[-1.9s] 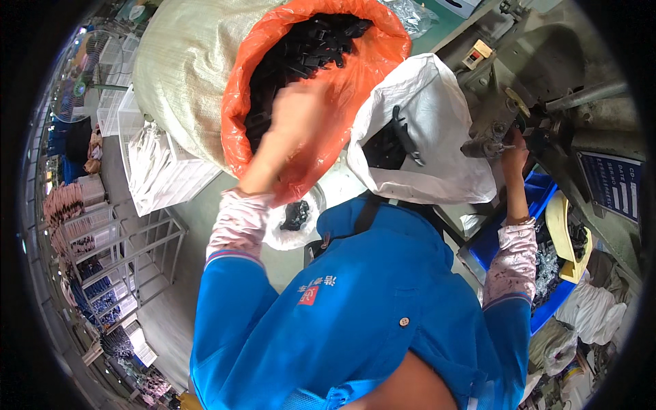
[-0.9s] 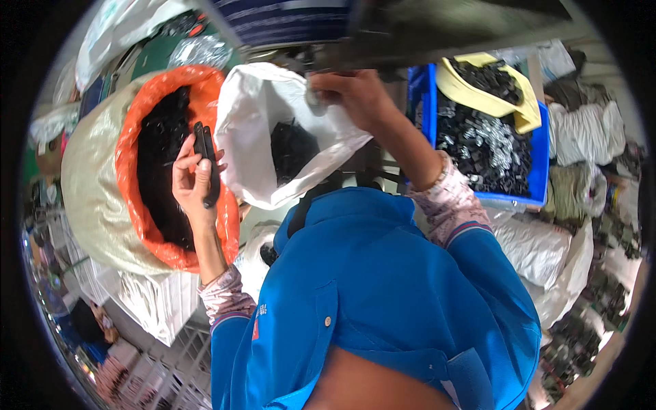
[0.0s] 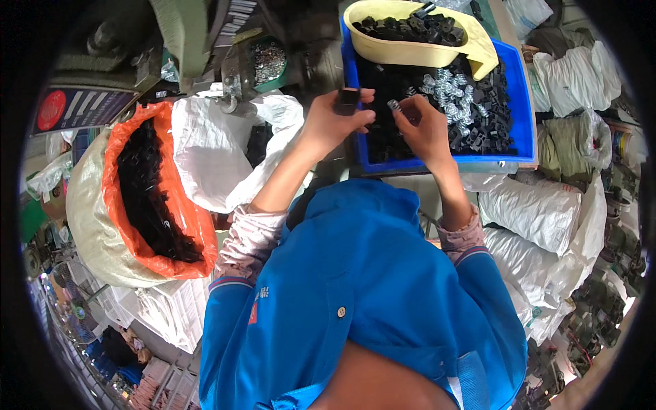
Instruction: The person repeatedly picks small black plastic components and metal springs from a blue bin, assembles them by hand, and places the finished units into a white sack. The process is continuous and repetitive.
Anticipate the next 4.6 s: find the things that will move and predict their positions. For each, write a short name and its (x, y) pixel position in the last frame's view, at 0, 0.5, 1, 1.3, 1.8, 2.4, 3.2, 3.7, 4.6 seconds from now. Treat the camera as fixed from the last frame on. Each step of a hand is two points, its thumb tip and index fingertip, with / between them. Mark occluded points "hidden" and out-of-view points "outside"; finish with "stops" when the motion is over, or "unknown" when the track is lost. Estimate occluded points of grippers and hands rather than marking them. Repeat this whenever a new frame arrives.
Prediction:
black curved plastic handle: (347, 101) (383, 123) (386, 131) (390, 125) (389, 133) (393, 98) (344, 106) (289, 121) (321, 163)
small metal spring: (394, 106) (404, 128) (416, 136) (418, 140) (418, 145) (413, 111) (379, 103) (362, 104) (331, 108)
small black plastic slider: hidden hidden hidden hidden hidden hidden (396, 106) (335, 106) (340, 95)
left hand: (370, 113)/(369, 98) (400, 130)/(397, 121) (410, 127)/(407, 134) (415, 133)/(410, 136) (411, 140)/(408, 142) (414, 105)/(411, 108) (375, 111)/(369, 102) (319, 117)/(314, 115) (327, 143)/(326, 123)
right hand: (396, 114)/(401, 109) (410, 132)/(406, 127) (421, 142)/(425, 130) (422, 144)/(424, 134) (419, 147)/(423, 140) (446, 129)/(452, 116) (415, 110)/(407, 101) (351, 107)/(345, 96) (354, 82)/(343, 79)

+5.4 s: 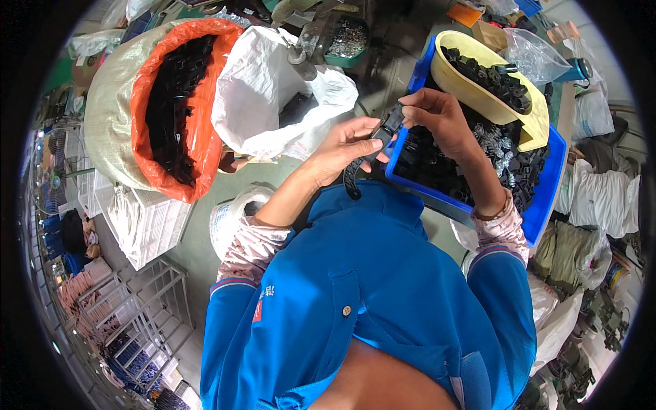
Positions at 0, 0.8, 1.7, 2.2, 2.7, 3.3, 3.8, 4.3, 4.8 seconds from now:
black curved plastic handle: (365, 154) (390, 129) (327, 94) (288, 85) (278, 67) (289, 56) (281, 53) (282, 58) hidden
black plastic hinge piece: (505, 69) (505, 69) (375, 83) (333, 65) (314, 59) (329, 56) (312, 50) (313, 49) hidden
left hand: (379, 142)/(386, 128) (401, 136)/(391, 127) (336, 110)/(320, 110) (294, 96)/(276, 99) (280, 78)/(269, 74) (288, 66)/(296, 46) (276, 65)/(275, 56) (277, 77)/(272, 56) (186, 121)/(179, 111)
right hand: (406, 113)/(401, 106) (422, 132)/(417, 121) (393, 74)/(378, 71) (334, 73)/(330, 61) (311, 67)/(305, 50) (320, 64)/(321, 50) (352, 46)/(353, 38) (386, 56)/(387, 48) (341, 47)/(346, 40)

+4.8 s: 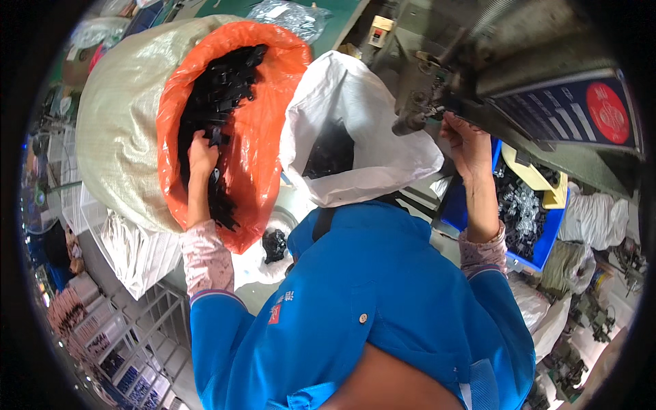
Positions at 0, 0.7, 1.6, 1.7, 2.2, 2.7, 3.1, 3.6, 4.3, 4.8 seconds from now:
black curved plastic handle: (213, 136) (186, 144) (504, 194) (490, 184) (485, 188) (497, 194) (497, 201) (496, 204) (484, 188) (460, 176)
small metal spring: hidden hidden hidden hidden (498, 206) (511, 211) (504, 218) (507, 218) (498, 197) (476, 180)
small black plastic slider: hidden hidden hidden hidden hidden hidden hidden (530, 222) (508, 206) (492, 186)
left hand: (213, 146)/(202, 132) (179, 134)/(184, 118) (502, 207)/(505, 192) (497, 200)/(495, 187) (494, 205)/(495, 189) (504, 214)/(503, 200) (504, 219)/(500, 212) (506, 218)/(502, 214) (491, 210)/(492, 190) (483, 193)/(474, 175)
right hand: (446, 115)/(448, 107) (442, 146)/(444, 139) (509, 211)/(512, 201) (502, 212)/(505, 204) (501, 213)/(502, 206) (518, 217)/(514, 209) (506, 222)/(506, 216) (527, 220)/(532, 214) (509, 205)/(507, 198) (494, 195)/(491, 178)

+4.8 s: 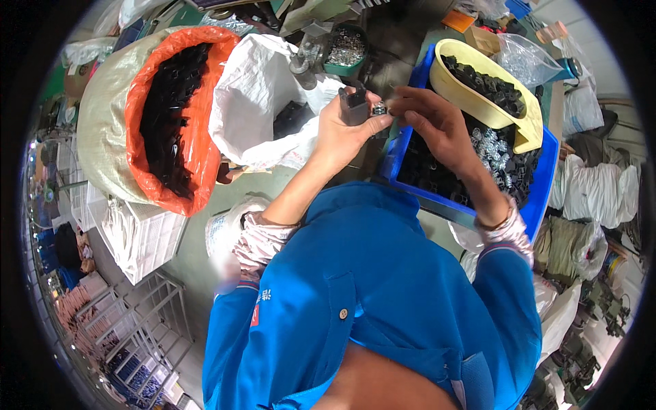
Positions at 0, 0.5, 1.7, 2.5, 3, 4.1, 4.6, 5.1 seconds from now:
black curved plastic handle: (354, 107) (348, 107) (367, 151) (371, 142) (358, 103) (285, 70) (293, 59) (286, 60)
black plastic hinge piece: hidden hidden hidden (515, 93) (485, 77) (318, 64) (328, 56) (326, 59)
left hand: (389, 122)/(375, 105) (369, 118)/(366, 115) (386, 141)/(392, 127) (386, 125)/(376, 127) (363, 112)/(347, 114) (280, 85)/(280, 71) (288, 73)/(289, 58) (279, 74)/(272, 67)
right hand: (401, 121)/(394, 102) (400, 124)/(394, 112) (409, 112)/(404, 105) (512, 91)/(511, 78) (497, 79)/(489, 67) (313, 71)/(311, 55) (319, 64)/(321, 51) (345, 57)/(342, 51)

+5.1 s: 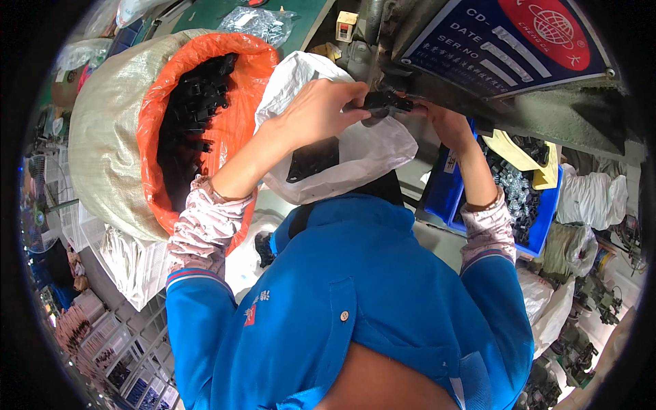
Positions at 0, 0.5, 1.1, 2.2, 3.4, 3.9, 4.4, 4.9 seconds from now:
black curved plastic handle: hidden hidden hidden (382, 177) (456, 187) (448, 190) (431, 187) (423, 180)
small metal spring: hidden hidden hidden hidden (470, 184) (477, 200) (453, 187) (444, 172)
left hand: (363, 117)/(353, 106) (365, 113)/(358, 102) (208, 146)/(211, 134) (395, 157)/(395, 149) (464, 199)/(469, 182) (461, 208)/(466, 193) (451, 198)/(452, 180) (445, 184)/(441, 172)
right hand: (413, 99)/(406, 90) (400, 95)/(401, 82) (417, 87)/(420, 78) (462, 190)/(472, 186) (465, 199)/(466, 201) (482, 203)/(486, 200) (463, 187)/(467, 184) (456, 191)/(446, 180)

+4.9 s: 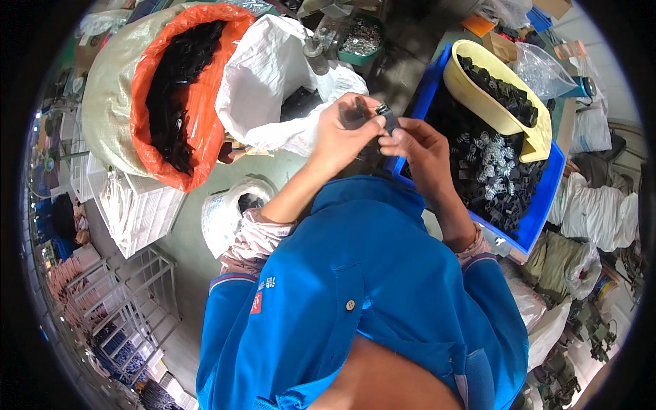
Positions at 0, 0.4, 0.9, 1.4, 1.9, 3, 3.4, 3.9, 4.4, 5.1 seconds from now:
black curved plastic handle: (353, 115) (356, 103) (352, 143) (365, 156) (375, 152) (382, 101) (350, 82) (307, 71) (299, 40) (300, 44)
small metal spring: (381, 110) (381, 110) (398, 113) (397, 124) hidden hidden hidden hidden hidden hidden
small black plastic slider: (391, 122) (397, 113) (412, 111) (411, 114) (406, 123) hidden hidden hidden hidden hidden
black plastic hinge piece: hidden hidden hidden hidden hidden (529, 103) (405, 74) (348, 62) (329, 38) (347, 47)
left hand: (379, 120)/(376, 108) (378, 112)/(375, 111) (362, 114)/(369, 112) (389, 145)/(397, 130) (397, 143)/(401, 134) (390, 109)/(372, 112) (355, 98)/(341, 98) (310, 83)/(302, 78) (292, 54)/(298, 36) (295, 54)/(294, 45)
right hand: (398, 133)/(390, 123) (407, 123)/(404, 110) (428, 108)/(414, 97) (424, 111)/(417, 102) (414, 122)/(413, 116) (531, 105)/(530, 93) (419, 83)/(414, 65) (350, 72)/(347, 54) (325, 49)/(324, 31) (339, 49)/(343, 40)

